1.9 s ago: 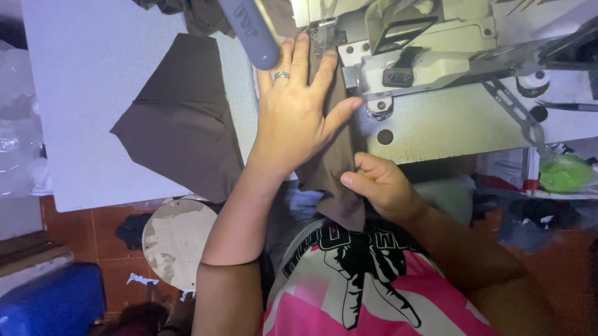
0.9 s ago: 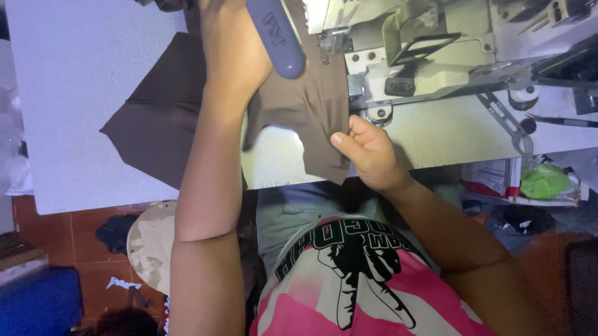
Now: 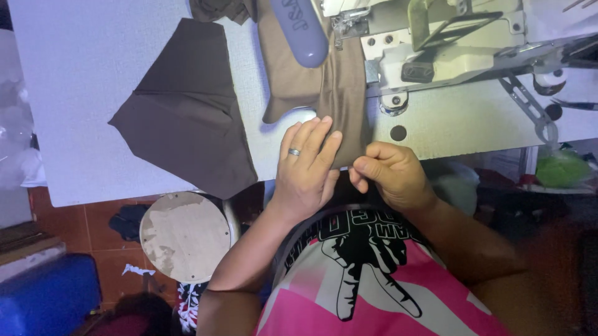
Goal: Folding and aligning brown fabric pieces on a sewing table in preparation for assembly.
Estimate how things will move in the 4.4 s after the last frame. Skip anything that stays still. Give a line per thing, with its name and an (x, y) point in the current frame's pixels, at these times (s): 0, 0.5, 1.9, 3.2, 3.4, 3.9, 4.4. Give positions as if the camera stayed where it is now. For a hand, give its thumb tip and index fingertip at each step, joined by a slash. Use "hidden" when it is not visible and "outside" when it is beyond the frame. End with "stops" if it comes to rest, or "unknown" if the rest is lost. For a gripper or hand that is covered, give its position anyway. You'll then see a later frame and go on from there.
brown fabric piece: (318, 84) (323, 75) (325, 69) hidden hidden hidden hidden
brown fabric piece: (189, 107) (189, 107) (189, 107) (178, 114) (181, 108) (188, 150) (277, 190)
left hand: (337, 160)/(340, 132) (347, 168)/(347, 161) (308, 49)/(299, 25) (222, 150)/(211, 132) (212, 134)/(213, 128) (167, 164)/(171, 175) (158, 145)/(164, 158)
right hand: (358, 160)/(359, 171) (358, 166)/(364, 179) (357, 135)/(347, 133) (314, 161)/(313, 149) (316, 165)/(313, 154) (203, 179)/(191, 152) (351, 183)/(342, 182)

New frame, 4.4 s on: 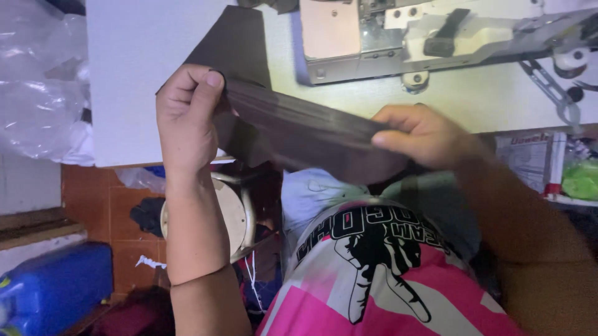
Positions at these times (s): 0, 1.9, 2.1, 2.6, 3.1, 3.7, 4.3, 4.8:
brown fabric piece: (308, 135) (382, 71) (376, 96) (373, 115) (378, 113) (382, 113) (389, 110) (383, 107)
left hand: (216, 73)/(218, 89) (261, 48)/(271, 54) (294, 123)/(293, 108) (301, 125)/(290, 123) (300, 143)/(290, 145) (300, 155)/(291, 155) (329, 115)/(332, 102) (303, 133)/(303, 127)
right hand: (376, 139)/(367, 141) (518, 13)/(546, 36) (465, 114)/(447, 110) (434, 127)/(430, 113) (417, 137)/(419, 127) (417, 136)/(421, 125) (424, 126)/(431, 114) (430, 125)/(431, 116)

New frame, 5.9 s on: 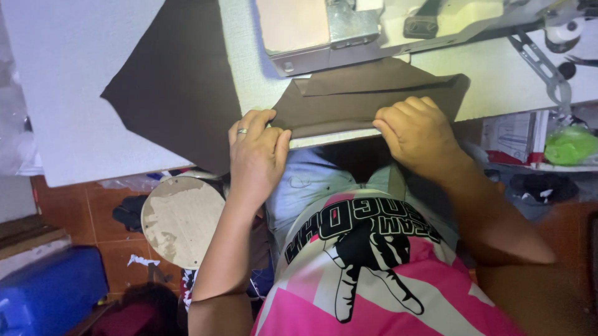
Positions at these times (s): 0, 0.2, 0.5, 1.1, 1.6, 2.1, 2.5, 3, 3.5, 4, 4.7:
brown fabric piece: (364, 95) (366, 96) (365, 96) (315, 113) (333, 119) (347, 109) (350, 94) (357, 87) (350, 88) (324, 68) (309, 36)
left hand: (289, 132)/(282, 137) (290, 131)/(281, 137) (293, 133)/(290, 131) (243, 104)/(233, 106) (323, 19)/(332, 10) (388, 76)/(358, 21) (382, 51)/outside (389, 37)/outside (358, 25)/outside outside (331, 129)/(335, 92)
right hand: (377, 120)/(380, 120) (374, 116)/(382, 119) (375, 125)/(374, 122) (349, 154)/(341, 153) (360, 143)/(371, 153) (361, 141)/(362, 144) (362, 129)/(363, 134) (374, 123)/(370, 128) (367, 143)/(360, 148) (361, 124)/(365, 134) (344, 131)/(346, 127)

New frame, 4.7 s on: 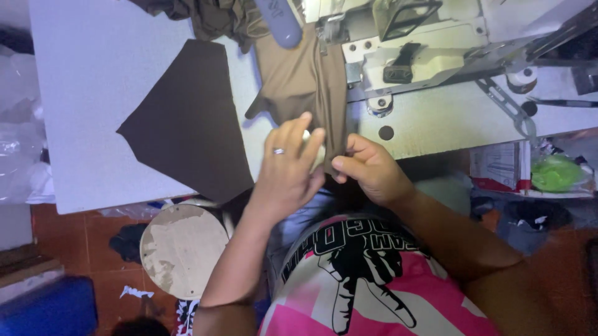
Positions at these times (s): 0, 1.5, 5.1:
left hand: (321, 161)/(323, 130) (332, 173)/(335, 167) unknown
right hand: (333, 162)/(335, 159) (334, 165)/(336, 159) (383, 130)/(385, 124)

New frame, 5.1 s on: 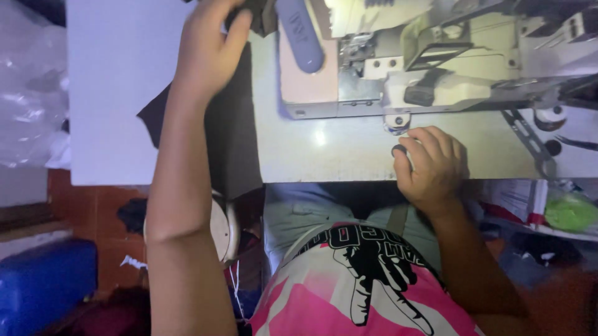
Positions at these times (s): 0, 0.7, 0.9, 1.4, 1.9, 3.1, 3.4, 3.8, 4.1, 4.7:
brown fabric piece: (224, 121) (185, 113) (191, 119) (190, 118) (186, 116) (179, 124) (179, 125) (153, 132) (48, 132) (313, 192)
right hand: (399, 149)/(401, 144) (396, 158)/(399, 152) (397, 158)/(398, 152) (396, 157)/(398, 153) (254, 154)/(243, 136) (238, 153)/(240, 150) (238, 172)/(241, 169) (203, 99)/(174, 58) (174, 74)/(151, 69) (439, 138)/(427, 124)

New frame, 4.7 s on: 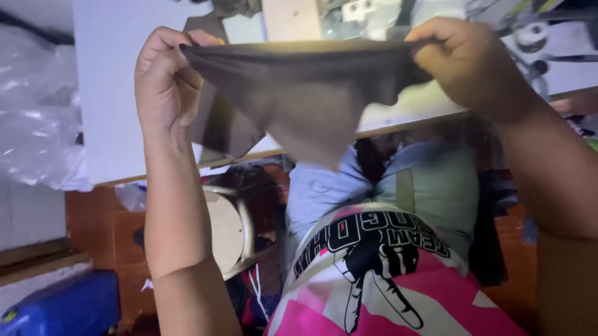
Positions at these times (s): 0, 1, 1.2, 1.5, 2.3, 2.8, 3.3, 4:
brown fabric piece: (308, 91) (367, 97) (366, 96) (364, 92) (369, 92) (368, 94) (368, 94) (299, 143)
left hand: (191, 61)/(184, 56) (309, 149)/(299, 128) (305, 140)/(301, 133) (300, 132)/(296, 135) (300, 126)/(291, 134) (299, 125)/(291, 131) (303, 138)/(302, 126) (238, 55)/(241, 64)
right hand: (421, 54)/(408, 46) (389, 132)/(390, 113) (379, 127)/(378, 119) (382, 119)/(384, 119) (382, 115)/(387, 116) (381, 116)/(386, 118) (380, 120)/(374, 117) (324, 152)/(319, 155)

